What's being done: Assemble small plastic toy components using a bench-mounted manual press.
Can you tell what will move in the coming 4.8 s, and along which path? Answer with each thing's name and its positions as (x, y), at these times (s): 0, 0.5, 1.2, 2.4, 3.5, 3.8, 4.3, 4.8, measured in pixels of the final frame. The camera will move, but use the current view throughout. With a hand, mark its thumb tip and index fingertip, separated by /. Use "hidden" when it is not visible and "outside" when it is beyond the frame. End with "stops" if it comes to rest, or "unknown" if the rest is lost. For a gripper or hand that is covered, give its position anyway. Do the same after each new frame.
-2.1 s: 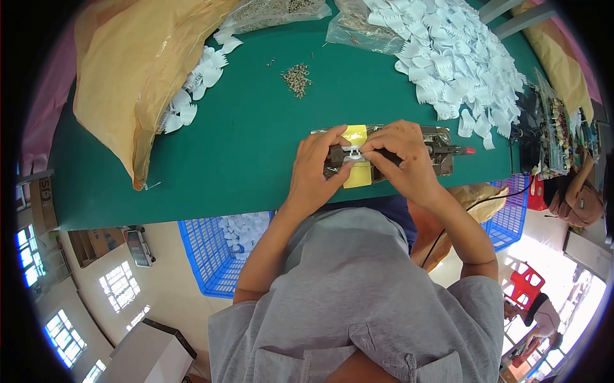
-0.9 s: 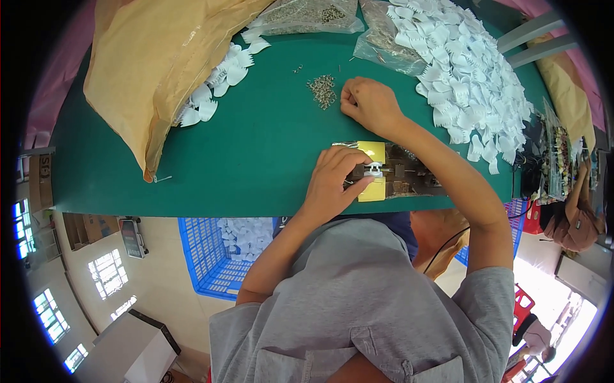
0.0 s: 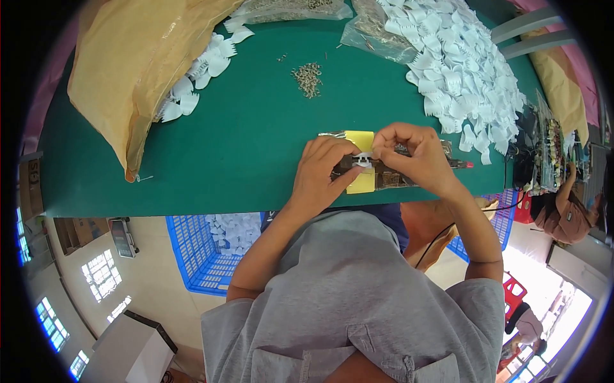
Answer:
white plastic clip half: hidden hidden hidden hidden hidden (263, 106) (357, 184) (362, 166)
white plastic clip half: hidden hidden hidden hidden hidden (408, 76) (369, 106) (368, 113)
left hand: (358, 171)/(354, 154) (358, 171)/(354, 152) (357, 172)/(356, 154) (360, 167)/(356, 157) (222, 70)/(218, 60) (260, 106)/(261, 95) (358, 191)/(361, 183) (349, 171)/(354, 157)
right hand: (376, 151)/(377, 153) (373, 159)/(375, 155) (373, 160)/(376, 156) (499, 142)/(479, 153) (476, 120)/(469, 117) (408, 69)/(413, 67) (377, 109)/(379, 103) (371, 116)/(369, 103)

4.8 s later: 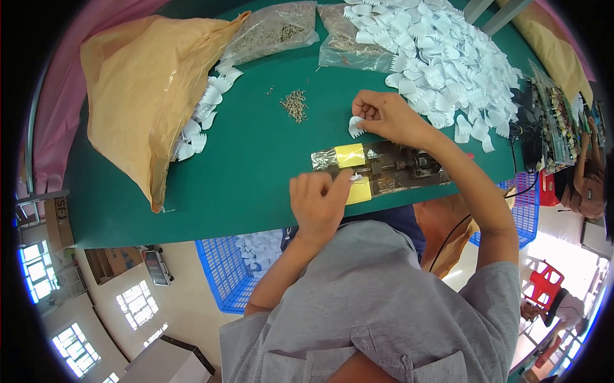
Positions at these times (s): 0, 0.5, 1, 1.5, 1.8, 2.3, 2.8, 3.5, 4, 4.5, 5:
white plastic clip half: (356, 126) (348, 163) (349, 169) (356, 171) (356, 171) (354, 169) (355, 169) (353, 169) (357, 169) stops
left hand: (346, 184)/(346, 170) (348, 184)/(331, 143) (348, 183)/(336, 142) (350, 186)/(353, 168) stops
right hand: (360, 128)/(355, 116) (360, 169)/(354, 158) (360, 165)/(357, 162) (324, 67)/(320, 62) (325, 80)/(325, 74) (371, 171)/(367, 164) (370, 171)/(370, 168) (362, 180)/(365, 171) (335, 93)/(334, 86) (330, 82)/(336, 76) (360, 136)/(354, 127)

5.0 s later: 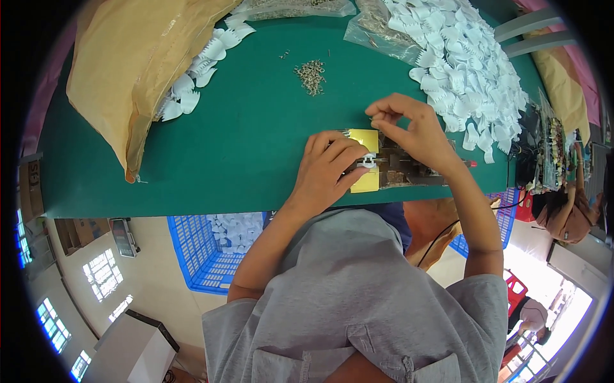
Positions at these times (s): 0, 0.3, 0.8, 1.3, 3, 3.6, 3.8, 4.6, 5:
white plastic clip half: (369, 156) (368, 156) (354, 155) (362, 157) stops
right hand: (378, 123)/(373, 112) (382, 149)/(380, 141) (370, 158)/(371, 151) (373, 157)/(374, 152) (397, 158)/(391, 149) (411, 145)/(408, 134) (403, 151)/(400, 140) (388, 168)/(378, 160) (409, 152)/(399, 143)

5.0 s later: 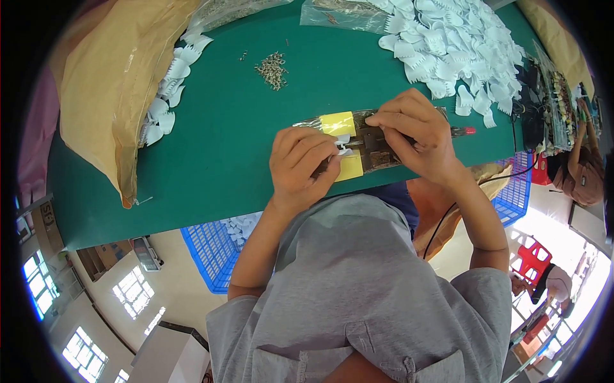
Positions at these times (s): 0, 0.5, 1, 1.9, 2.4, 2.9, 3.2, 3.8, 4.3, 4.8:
white plastic clip half: (344, 152) (345, 153) (345, 151) (308, 142) (314, 146) (350, 150) (351, 148) (347, 150) stops
white plastic clip half: (342, 140) (342, 140) (342, 139) (305, 125) (306, 132) (348, 140) (351, 136) (344, 141) stops
left hand: (336, 155)/(334, 150) (334, 156)/(335, 150) (335, 154)/(336, 148) (296, 143)/(286, 138) (300, 150)/(293, 143) (340, 159)/(343, 152) (340, 155)/(341, 144) (338, 156)/(338, 145) stops
right hand: (389, 128)/(373, 120) (395, 136)/(382, 128) (359, 151)/(353, 141) (355, 154)/(352, 136) (353, 131)/(348, 118) (379, 113)/(372, 96) (367, 136)/(359, 122) (356, 144)/(351, 138) (365, 138)/(360, 131) (353, 153)/(350, 140)

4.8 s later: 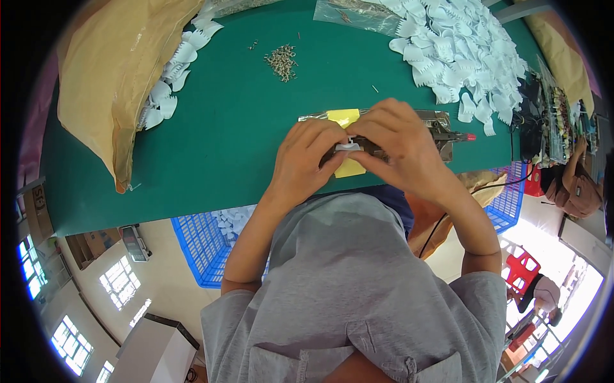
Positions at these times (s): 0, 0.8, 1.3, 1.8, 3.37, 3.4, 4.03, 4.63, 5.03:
white plastic clip half: (348, 147) (343, 147) (346, 146) (348, 146) (351, 144) (351, 144) (353, 146) (348, 139) (375, 121)
white plastic clip half: (351, 137) (346, 136) (346, 136) (347, 136) (351, 135) (351, 135) (352, 137) (347, 131) (366, 122)
left hand: (344, 154)/(340, 139) (343, 153)/(338, 126) (344, 140)/(341, 134) (343, 153)/(339, 135) (352, 152)/(341, 133) (351, 152)/(341, 133) (352, 153)/(342, 135) (351, 150)/(343, 130) (378, 135)/(363, 118)
right hand: (357, 151)/(356, 137) (361, 156)/(354, 145) (364, 162)/(353, 146) (393, 91)/(397, 83) (306, 66)/(309, 60) (304, 66)/(309, 60) (299, 66)/(295, 59) (304, 57)/(304, 53) (320, 48)/(319, 43)

